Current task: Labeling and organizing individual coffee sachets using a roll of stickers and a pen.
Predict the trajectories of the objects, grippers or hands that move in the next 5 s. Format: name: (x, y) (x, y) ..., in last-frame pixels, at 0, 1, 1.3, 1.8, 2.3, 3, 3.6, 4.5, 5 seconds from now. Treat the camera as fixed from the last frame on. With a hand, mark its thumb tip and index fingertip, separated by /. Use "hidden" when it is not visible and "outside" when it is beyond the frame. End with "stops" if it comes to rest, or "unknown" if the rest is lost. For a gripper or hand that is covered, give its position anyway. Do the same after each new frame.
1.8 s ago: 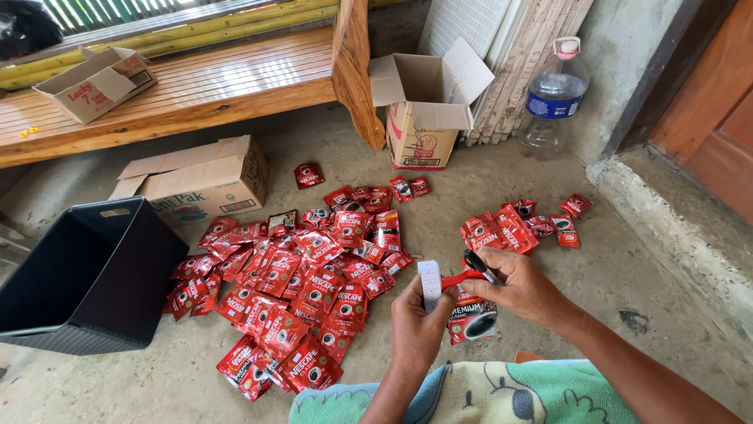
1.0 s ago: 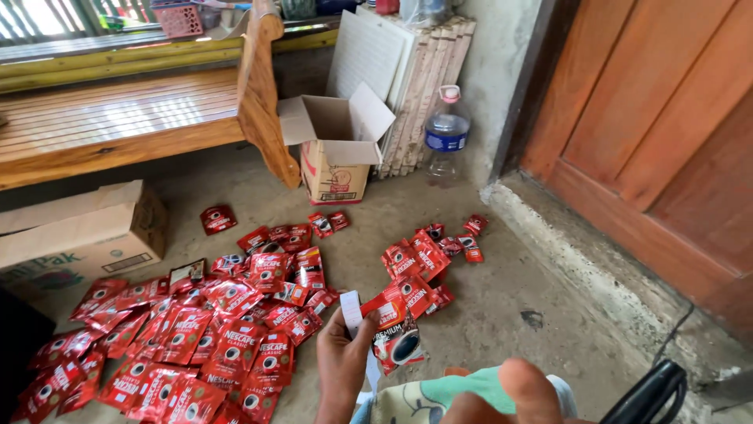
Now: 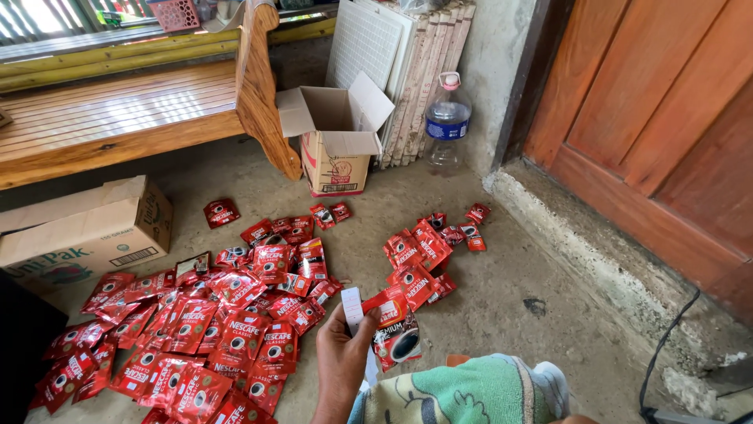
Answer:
roll of white stickers: (352, 305) (352, 308) (349, 307) (320, 312) (346, 308) (344, 309) stops
pen with black cap: hidden hidden hidden (440, 278) (486, 294) (448, 300) stops
red and black Premium Classic coffee sachet: (393, 329) (394, 333) (392, 330) (366, 330) (387, 325) (382, 333) stops
left hand: (374, 312)/(374, 310) (375, 315)/(375, 316) (372, 314)/(372, 314) (344, 319)/(343, 316) (370, 310)/(370, 312) (365, 310)/(366, 304) (361, 313)/(363, 310) stops
right hand: (457, 395)/(440, 383) outside (452, 390)/(426, 379) (399, 285)/(385, 284) (454, 273)/(431, 275) (377, 294)/(387, 285) (375, 289)/(400, 302) stops

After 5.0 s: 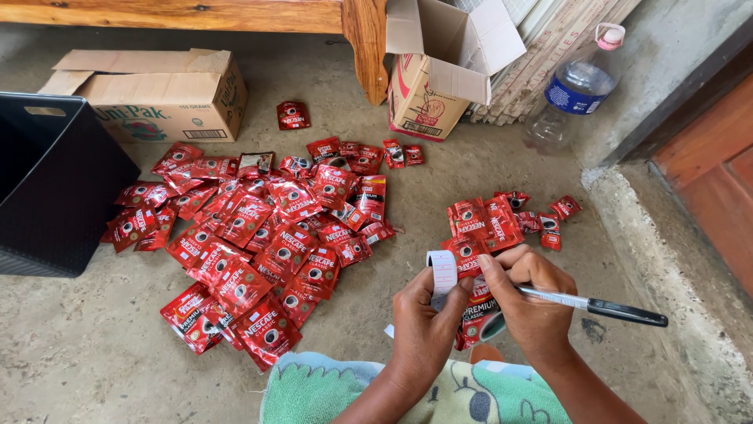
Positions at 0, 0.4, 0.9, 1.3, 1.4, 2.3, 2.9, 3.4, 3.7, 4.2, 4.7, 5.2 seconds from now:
roll of white stickers: (442, 270) (442, 268) (444, 269) (445, 272) (446, 272) (436, 265) (405, 261) (504, 312) (506, 311) (461, 283) (492, 285) (480, 280)
pen with black cap: (581, 304) (581, 303) (596, 305) (591, 304) (590, 303) (610, 324) (542, 266) (452, 266) (470, 266) (552, 327) (530, 381) (529, 356)
red and black Premium Classic coffee sachet: (480, 311) (480, 311) (480, 310) (482, 311) (482, 311) (479, 298) (462, 266) (393, 272) hidden hidden hidden hidden
left hand: (466, 281)/(464, 276) (467, 281)/(467, 276) (469, 281)/(467, 276) (471, 284)/(469, 279) (471, 285)/(469, 279) (462, 277)/(460, 273) (439, 273)/(434, 268) (529, 347)/(514, 331) (525, 347)/(507, 335) (480, 301)/(486, 290) (500, 303)/(520, 297) (494, 304)/(513, 300)
right hand: (484, 260)/(513, 284) (485, 260)/(514, 285) (499, 260)/(525, 287) (497, 258)/(524, 287) (498, 258)/(524, 287) (562, 243)/(567, 238) (488, 231)/(488, 235) (410, 267)/(408, 262) (426, 254)/(419, 248) (504, 292)/(487, 290) (486, 342)/(484, 316) (496, 313)/(497, 322)

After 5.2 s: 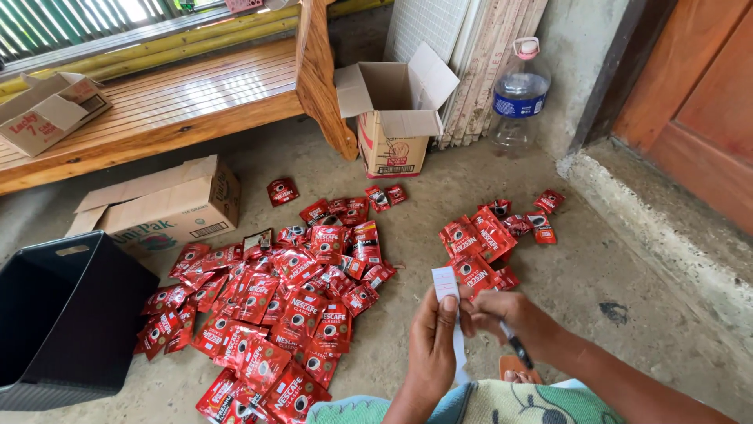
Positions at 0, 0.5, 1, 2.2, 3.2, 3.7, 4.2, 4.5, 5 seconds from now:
roll of white stickers: (445, 285) (492, 312) (491, 318) (463, 301) (470, 305) stops
pen with black cap: (514, 343) (557, 317) (567, 323) (545, 364) (558, 362) (562, 346) (567, 348) stops
left hand: (449, 299)/(467, 292) (494, 325)/(515, 327) (492, 332)/(513, 337) (474, 315)/(491, 304) (471, 326)/(488, 308) (471, 328)/(486, 329) (472, 326)/(487, 324) (468, 319)/(497, 315) (470, 317)/(502, 310)
right hand: (475, 311)/(479, 320) (509, 300)/(477, 285) (505, 311)/(485, 307) (484, 325)/(476, 302) (491, 319)/(481, 298) (495, 315)/(489, 303) stops

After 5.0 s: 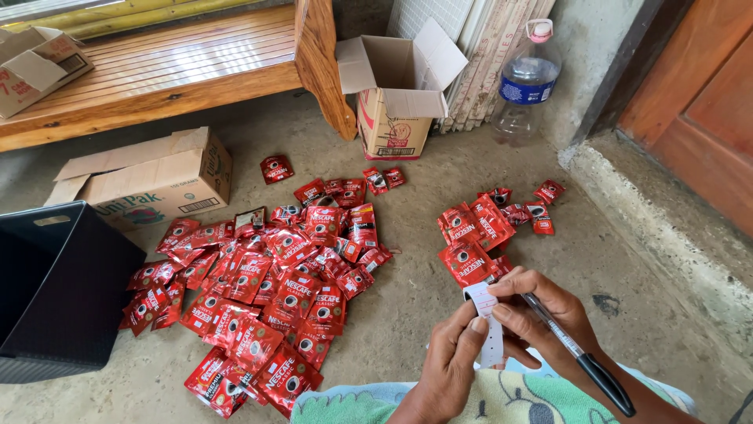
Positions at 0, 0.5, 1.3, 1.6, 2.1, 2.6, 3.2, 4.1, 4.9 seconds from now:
roll of white stickers: (479, 299) (466, 291) (466, 290) (466, 291) (462, 293) (440, 292) (446, 304) (424, 295) (446, 298)
pen with black cap: (578, 352) (528, 373) (524, 374) (520, 377) (527, 380) (530, 379) (509, 387) (536, 390) (603, 355)
small white sticker: hidden hidden hidden hidden hidden (483, 303) (483, 302) (459, 293) (481, 305)
left hand: (479, 314)/(512, 306) (473, 305)/(485, 307) (470, 313)/(481, 282) (462, 305)/(484, 281) (453, 295)/(484, 289) (448, 294)/(464, 295) (471, 310)/(472, 311) (447, 301)/(448, 304) (470, 313)/(469, 308)
right hand: (502, 310)/(497, 297) (487, 316)/(481, 294) (488, 317)/(487, 299) (489, 319)/(489, 301) (486, 322)/(487, 310) (499, 321)/(499, 304) (497, 339)/(486, 308) (494, 342)/(493, 321) (527, 298)/(523, 303)

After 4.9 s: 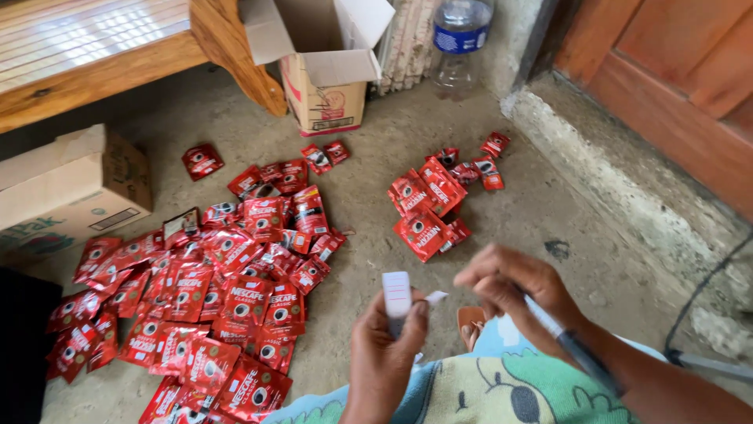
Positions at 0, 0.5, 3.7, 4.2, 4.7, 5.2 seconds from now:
roll of white stickers: (397, 296) (367, 300) hidden hidden (376, 363) outside
pen with black cap: (565, 338) (558, 164) (431, 229) (424, 253) (415, 282) (403, 320)
red Nescafe Classic coffee sachet: (422, 233) (422, 233) (397, 232) (391, 223) (385, 295) (394, 372)
small white sticker: (435, 297) (404, 296) hidden hidden (430, 362) (262, 398)
left hand: (425, 309)/(423, 302) (394, 306)/(392, 303) unknown
right hand: (482, 286)/(479, 291) (508, 145)/(496, 166) (415, 238)/(415, 243) (409, 225)/(413, 224) (400, 293)/(397, 281) (427, 327)/(417, 315)

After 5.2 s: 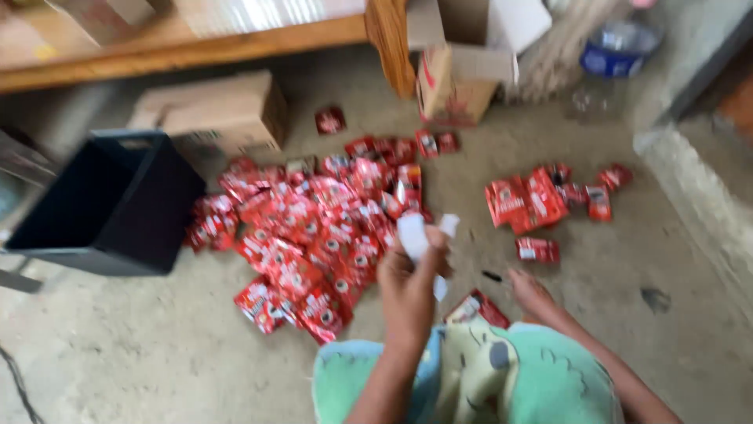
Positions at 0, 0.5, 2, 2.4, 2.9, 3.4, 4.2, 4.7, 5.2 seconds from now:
roll of white stickers: (413, 236) (386, 257) (427, 243) (402, 234) (414, 225) (457, 227) (447, 224) (432, 222) (430, 222)
pen with black cap: (492, 276) (453, 325) hidden hidden (529, 225) (520, 253) (529, 233) (483, 248) (476, 249)
red Nescafe Classic coffee sachet: (476, 311) (476, 311) (494, 307) (471, 261) (501, 251) (502, 260) (498, 256) (477, 259) (472, 258)
small white sticker: (448, 224) (418, 261) (459, 238) (433, 225) (450, 231) (462, 232) (478, 234) hidden hidden
left hand: (438, 243)/(440, 240) (407, 270)/(408, 266) (448, 245)/(447, 245) (423, 235)/(424, 234) (435, 237)/(439, 229) (476, 243)/(477, 236) (467, 237)/(468, 238) (454, 233)/(450, 233) (453, 233)/(450, 231)
right hand: (513, 288)/(506, 276) (464, 344)/(455, 337) (473, 337)/(470, 332) (490, 243)/(481, 229) (545, 228)/(523, 193) (524, 246)/(518, 230) (512, 210)/(515, 199) (480, 237)/(478, 224) (478, 236)/(484, 229)

